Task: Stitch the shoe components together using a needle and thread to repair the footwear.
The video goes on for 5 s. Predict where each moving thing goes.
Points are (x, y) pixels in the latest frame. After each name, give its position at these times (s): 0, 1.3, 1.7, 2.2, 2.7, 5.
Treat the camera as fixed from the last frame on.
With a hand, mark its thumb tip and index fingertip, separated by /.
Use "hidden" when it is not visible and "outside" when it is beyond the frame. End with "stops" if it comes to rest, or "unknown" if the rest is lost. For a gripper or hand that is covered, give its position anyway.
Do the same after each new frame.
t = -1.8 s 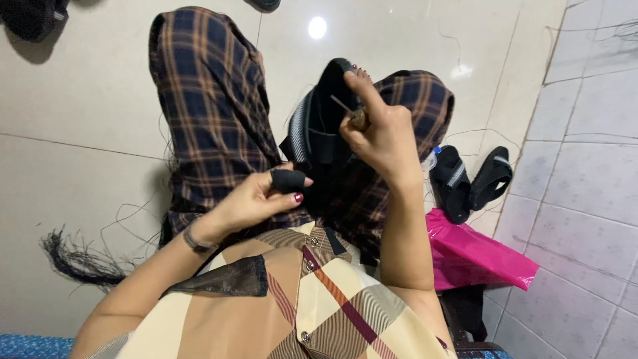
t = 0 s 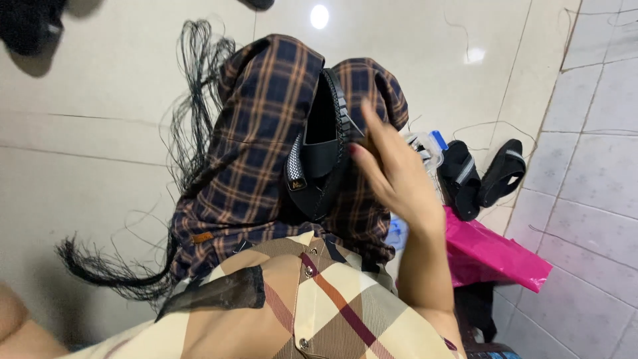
black sandal with mesh-patterned strap: (319, 148) (327, 157) (329, 156) stops
wooden-handled stitching awl: (363, 137) (356, 176) (361, 184) (345, 194) (346, 204) (382, 205)
left hand: (129, 107)/(105, 40) (359, 135)/(328, 96) (360, 135)/(328, 97) (300, 156)/(278, 134) (321, 148)/(332, 149) (286, 162)/(253, 172)
right hand: (357, 150)/(358, 108) (358, 215)/(358, 166) (359, 202)/(361, 171) (340, 205)/(349, 185) (339, 209)/(348, 194) (367, 196)/(374, 172)

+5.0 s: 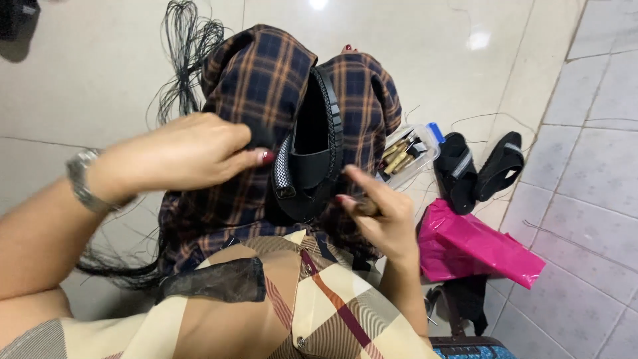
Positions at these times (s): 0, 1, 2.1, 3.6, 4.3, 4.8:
wooden-handled stitching awl: (365, 205) (365, 192) (341, 184) (391, 236) (392, 204) (382, 199)
left hand: (264, 163)/(228, 174) (311, 135)/(280, 111) (342, 149)/(312, 98) (282, 156)/(296, 147) (281, 160)/(290, 138) (57, 63)/(51, 20)
right hand: (350, 196)/(356, 172) (369, 207)/(343, 174) (333, 190)/(338, 174) (393, 245)/(385, 224) (386, 202)/(376, 184) (581, 196)/(592, 195)

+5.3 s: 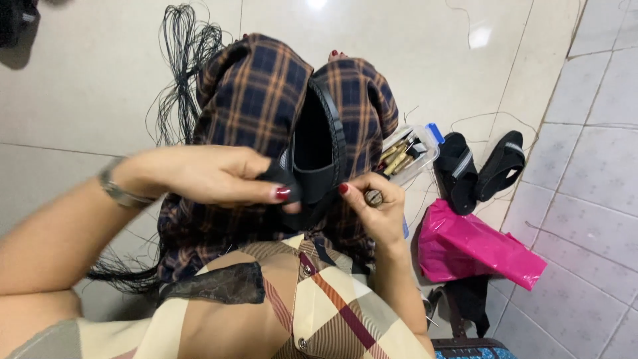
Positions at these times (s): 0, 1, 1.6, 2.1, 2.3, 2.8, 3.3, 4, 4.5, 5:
black sandal with mesh-patterned strap: (315, 155) (328, 147) (311, 151) stops
wooden-handled stitching awl: (373, 197) (369, 203) (350, 200) (329, 191) (340, 199) (331, 188) (404, 221) (470, 205) (408, 202) (611, 263)
left hand: (281, 191)/(268, 214) (328, 187)/(288, 177) (273, 150)/(256, 152) (249, 126)/(236, 146) (264, 188)/(253, 190) (303, 171)/(267, 169) (278, 139)/(294, 126) (283, 145)/(295, 129) (281, 154)/(295, 136) (95, 47)/(69, 65)
right hand: (336, 185)/(340, 189) (371, 221)/(346, 177) (357, 225)/(354, 191) (332, 218)/(331, 187) (337, 224)/(317, 173) (331, 209)/(328, 173) (373, 224)/(390, 196) (446, 187)/(447, 181) (398, 191)/(395, 190) (634, 241)/outside

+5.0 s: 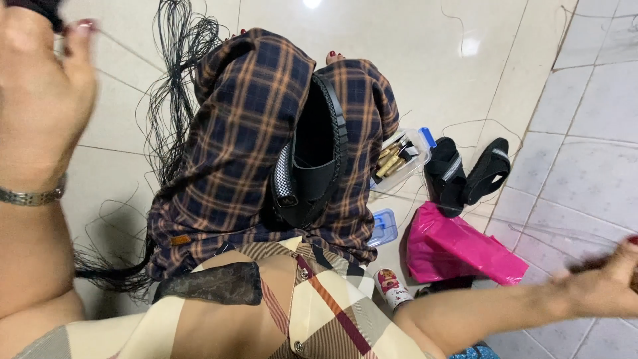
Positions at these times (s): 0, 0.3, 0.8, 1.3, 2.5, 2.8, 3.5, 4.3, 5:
black sandal with mesh-patterned strap: (310, 155) (310, 155) (310, 155) (295, 134) (297, 134) (297, 134) (295, 157) (300, 148) (309, 146)
wooden-handled stitching awl: (593, 265) (412, 196) (377, 191) (311, 186) (355, 187) (402, 201) (346, 190) (337, 195) (331, 198)
single strand of black thread: (130, 52) hidden hidden hidden (107, 138) hidden hidden hidden hidden
left hand: (94, 28)/(65, 45) (265, 163)/(262, 166) (311, 80)/(313, 106) (264, 196)/(243, 197) (57, 134)/(57, 110) (131, 122)/(110, 79) (311, 155)/(299, 120) (327, 157)/(310, 106) (313, 168)/(295, 135)
right hand: (614, 245)/(621, 250) (409, 207)/(417, 164) (345, 174)/(346, 177) (322, 146)/(336, 115) (355, 202)/(356, 193) (396, 206)/(397, 198) (341, 204)/(324, 173) (336, 206)/(327, 176) (322, 205)/(331, 191)

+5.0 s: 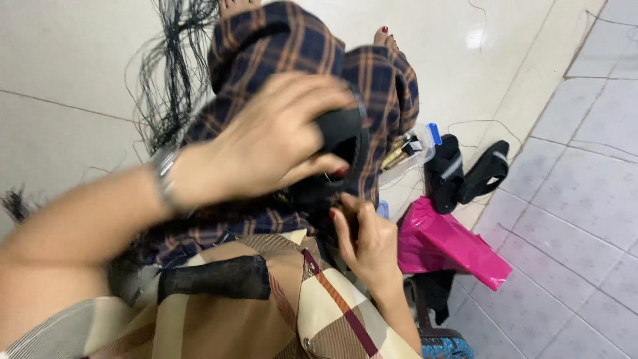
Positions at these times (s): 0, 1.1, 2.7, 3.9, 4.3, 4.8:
wooden-handled stitching awl: (346, 207) (345, 219) (363, 208) (362, 214) (335, 202) (331, 208)
left hand: (334, 180)/(318, 143) (317, 208)/(294, 188) (271, 167)/(247, 175) (324, 193)/(288, 176) (326, 197)/(296, 183) (291, 209)/(295, 207)
right hand: (336, 215)/(346, 200) (344, 235)/(348, 206) (352, 200)/(360, 186) (349, 230)/(345, 188) (327, 218)/(359, 169) (325, 211)/(337, 197)

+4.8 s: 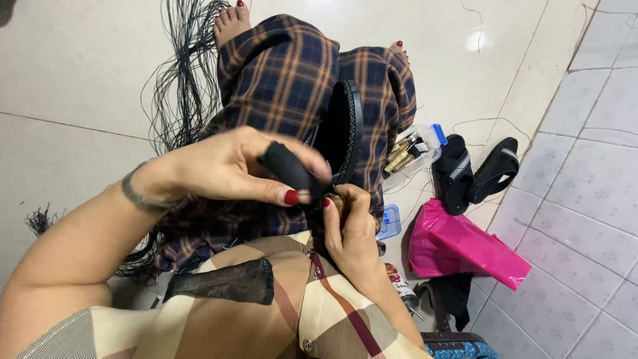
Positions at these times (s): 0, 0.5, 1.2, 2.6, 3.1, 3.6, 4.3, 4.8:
wooden-handled stitching awl: (336, 202) (355, 207) (345, 204) (368, 214) (377, 224) (636, 311) (365, 209) (367, 203)
left hand: (295, 196)/(299, 195) (315, 165)/(311, 162) (288, 137)/(268, 145) (309, 154)/(324, 141) (297, 156)/(305, 146) (166, 59)/(153, 69) (333, 107)/(349, 118) (304, 91)/(279, 52)
right hand: (330, 206)/(341, 191) (349, 215)/(357, 192) (344, 229)/(346, 196) (352, 204)/(357, 200) (376, 216)/(369, 210) outside (339, 186)/(339, 193) (358, 212)/(349, 184)

